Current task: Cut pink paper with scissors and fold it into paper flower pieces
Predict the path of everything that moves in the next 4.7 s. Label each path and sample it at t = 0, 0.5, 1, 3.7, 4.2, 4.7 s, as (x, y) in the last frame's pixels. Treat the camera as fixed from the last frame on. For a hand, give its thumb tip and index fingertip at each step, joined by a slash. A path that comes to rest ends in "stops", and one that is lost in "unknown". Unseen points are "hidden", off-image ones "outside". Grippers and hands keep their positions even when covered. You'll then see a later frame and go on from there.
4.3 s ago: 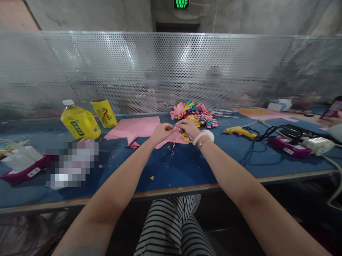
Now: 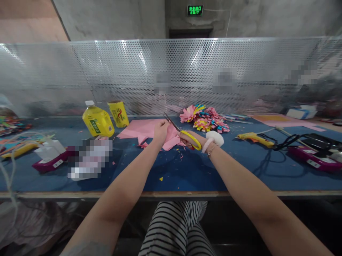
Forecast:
yellow and red scissors: (182, 134) (181, 133) (181, 133) hidden hidden (191, 129)
small folded pink paper piece: (171, 130) (170, 130) (171, 129) (177, 128) stops
left hand: (169, 124)/(167, 127) (170, 123)/(167, 127) (170, 124)/(168, 127) (175, 123)/(172, 127) (175, 124)/(172, 127) (176, 121)/(173, 123)

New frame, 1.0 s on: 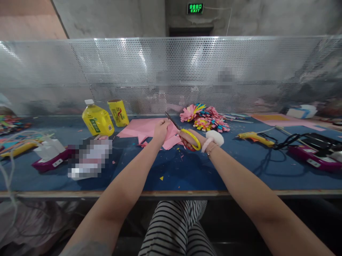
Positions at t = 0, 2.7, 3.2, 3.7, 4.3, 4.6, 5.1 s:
yellow and red scissors: (182, 132) hidden hidden (191, 128) (195, 136) stops
small folded pink paper piece: (171, 129) (178, 127) (178, 128) (179, 126) stops
left hand: (170, 123)/(168, 126) (175, 122)/(172, 126) (176, 123)/(172, 126) (177, 121)/(174, 122) stops

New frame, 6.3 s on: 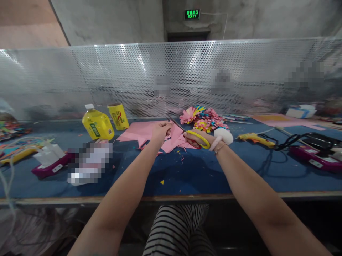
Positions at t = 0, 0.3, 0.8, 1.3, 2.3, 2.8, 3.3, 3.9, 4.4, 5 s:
yellow and red scissors: (188, 134) (187, 134) (187, 133) (193, 143) (194, 146) stops
left hand: (173, 124)/(172, 127) (174, 124)/(172, 127) (174, 124)/(171, 128) (176, 126)/(174, 129) (179, 134)/(179, 131) (174, 132)/(176, 129) (174, 135)/(178, 129) (178, 130)/(179, 128) (177, 135)/(179, 130) (175, 133)/(178, 133)
right hand: (184, 134)/(189, 143) (183, 135)/(187, 141) (184, 135)/(187, 141) (191, 140)/(198, 141) (181, 136)/(188, 137) (184, 132)/(187, 132) (183, 134)/(185, 127) (183, 131)/(187, 131) (186, 132)/(185, 129) (183, 130)/(183, 129)

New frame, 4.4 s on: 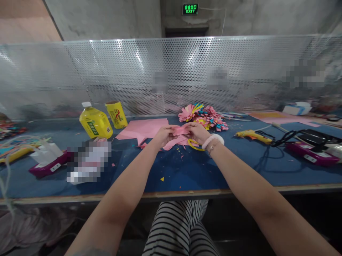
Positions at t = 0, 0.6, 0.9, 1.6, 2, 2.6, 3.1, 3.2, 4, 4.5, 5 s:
left hand: (176, 132)/(179, 128) (175, 130)/(178, 131) (180, 129)/(175, 126) (179, 128)/(177, 127) (179, 129)/(177, 127) (179, 129)/(178, 127) (182, 130)/(180, 129) (181, 130)/(179, 128) (179, 126)/(176, 129) (180, 127)/(179, 129) (177, 123)/(176, 128)

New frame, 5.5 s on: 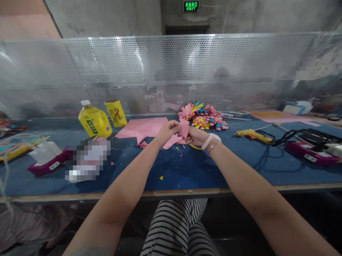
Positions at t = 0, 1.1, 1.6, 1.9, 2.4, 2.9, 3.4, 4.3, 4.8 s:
yellow and red scissors: (194, 144) (194, 138) (189, 132) (188, 132) (189, 132) (188, 131) (188, 132) hidden hidden
small folded pink paper piece: (184, 129) (174, 128) (170, 127) stops
left hand: (181, 127)/(181, 128) (177, 128)/(176, 124) (174, 124)/(172, 127) (174, 124)/(173, 126) (174, 124)/(173, 126) (173, 123)/(173, 126) (173, 123)/(172, 125) (170, 123)/(170, 122) (169, 125)/(169, 122)
right hand: (182, 133)/(180, 134) (189, 139)/(195, 137) (184, 132)/(187, 135) (184, 134)/(186, 135) (188, 133)/(190, 136) (185, 131)/(187, 133) (183, 137)/(188, 137) unknown

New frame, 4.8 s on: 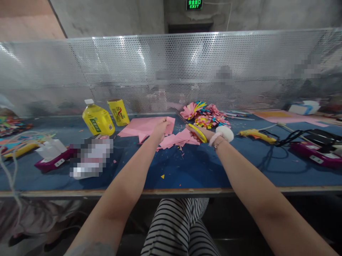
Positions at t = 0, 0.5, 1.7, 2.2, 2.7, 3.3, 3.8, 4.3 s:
yellow and red scissors: hidden (190, 123) hidden (184, 127) (182, 128) (179, 130) stops
left hand: (171, 124)/(171, 121) (177, 123)/(174, 123) (176, 122)/(172, 123) (167, 115)/(166, 119) stops

